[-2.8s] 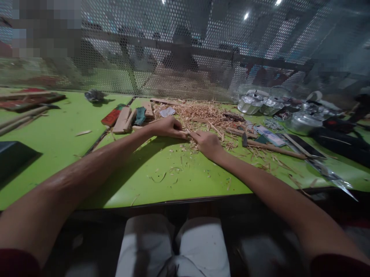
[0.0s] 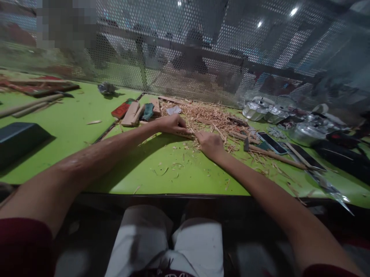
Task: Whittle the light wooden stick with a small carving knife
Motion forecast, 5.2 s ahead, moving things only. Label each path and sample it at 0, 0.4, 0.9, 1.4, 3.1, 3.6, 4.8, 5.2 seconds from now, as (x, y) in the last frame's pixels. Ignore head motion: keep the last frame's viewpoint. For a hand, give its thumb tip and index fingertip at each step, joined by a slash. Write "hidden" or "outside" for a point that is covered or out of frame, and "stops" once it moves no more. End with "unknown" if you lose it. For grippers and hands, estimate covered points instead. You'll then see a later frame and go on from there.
flat light wooden stick: (168, 129) (167, 129) (167, 129) (166, 129) (167, 130) (170, 135) (170, 135) (172, 136)
small carving knife: (194, 133) (195, 134) (194, 133) (195, 134) (194, 133) (200, 129) (204, 111) (201, 117)
left hand: (189, 134)/(183, 134) (189, 134)/(184, 134) (189, 134)/(182, 135) (188, 134)/(184, 135) (191, 127)/(182, 130) (167, 98)/(167, 122) (186, 123)/(180, 126) (185, 130)/(180, 131)
right hand: (201, 138)/(196, 136) (203, 140)/(198, 137) (200, 138)/(196, 136) (204, 140)/(197, 137) (198, 138)/(194, 134) (203, 132)/(199, 131) (201, 112)/(203, 120) (199, 119)/(198, 123)

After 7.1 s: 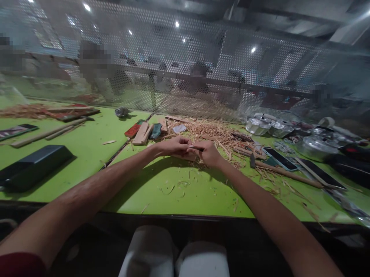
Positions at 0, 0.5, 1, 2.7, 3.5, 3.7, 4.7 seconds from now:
flat light wooden stick: (175, 155) (175, 154) (174, 154) (174, 155) (176, 154) (177, 154) (183, 141)
small carving knife: (195, 147) (196, 146) (195, 151) (196, 152) (198, 148) (197, 151) (207, 136)
left hand: (195, 149)/(189, 150) (195, 147)/(189, 150) (198, 152)/(192, 152) (196, 150)/(191, 152) (179, 131)/(184, 143) (178, 125)/(183, 142) (186, 148)/(182, 141)
right hand: (187, 150)/(188, 153) (189, 148)/(189, 154) (184, 155)/(194, 159) (186, 153)/(193, 160) (189, 149)/(197, 157) (193, 153)/(195, 157) (200, 136)/(201, 141)

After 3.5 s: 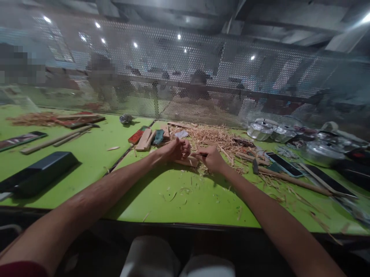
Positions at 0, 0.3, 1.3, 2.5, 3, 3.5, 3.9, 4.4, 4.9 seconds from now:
flat light wooden stick: (178, 159) (179, 160) (185, 146) (200, 158) (199, 156) (196, 146) (198, 150) (203, 158) (210, 159)
small carving knife: (199, 153) (198, 156) (209, 141) (206, 144) (210, 145) (217, 137) (224, 135) (217, 142) hidden
left hand: (181, 137)/(185, 148) (180, 130)/(184, 147) (187, 153)/(184, 146) (208, 168)/(202, 160) (207, 163)/(203, 159) (205, 150)/(203, 151) (208, 153)/(204, 153) (213, 158)/(208, 160) (220, 163)/(215, 164)
right hand: (191, 154)/(199, 162) (194, 158)/(197, 162) (201, 140)/(202, 145) (195, 142)/(194, 148) (197, 141)/(202, 148) (215, 140)/(214, 141) (221, 138)/(218, 140) (218, 145)/(217, 145) unknown

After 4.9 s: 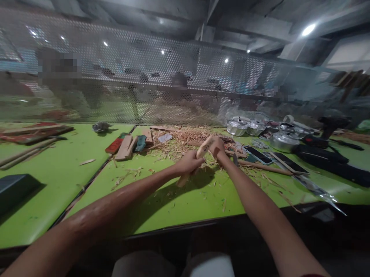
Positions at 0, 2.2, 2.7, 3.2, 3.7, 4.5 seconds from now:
flat light wooden stick: (195, 160) (186, 165) (160, 141) (164, 147) stops
thin wooden-handled tool: hidden hidden (189, 156) (190, 156) (197, 148) (204, 142)
left hand: (204, 162)/(199, 164) (199, 161)/(195, 163) (168, 137)/(164, 137) (171, 144)/(168, 143) stops

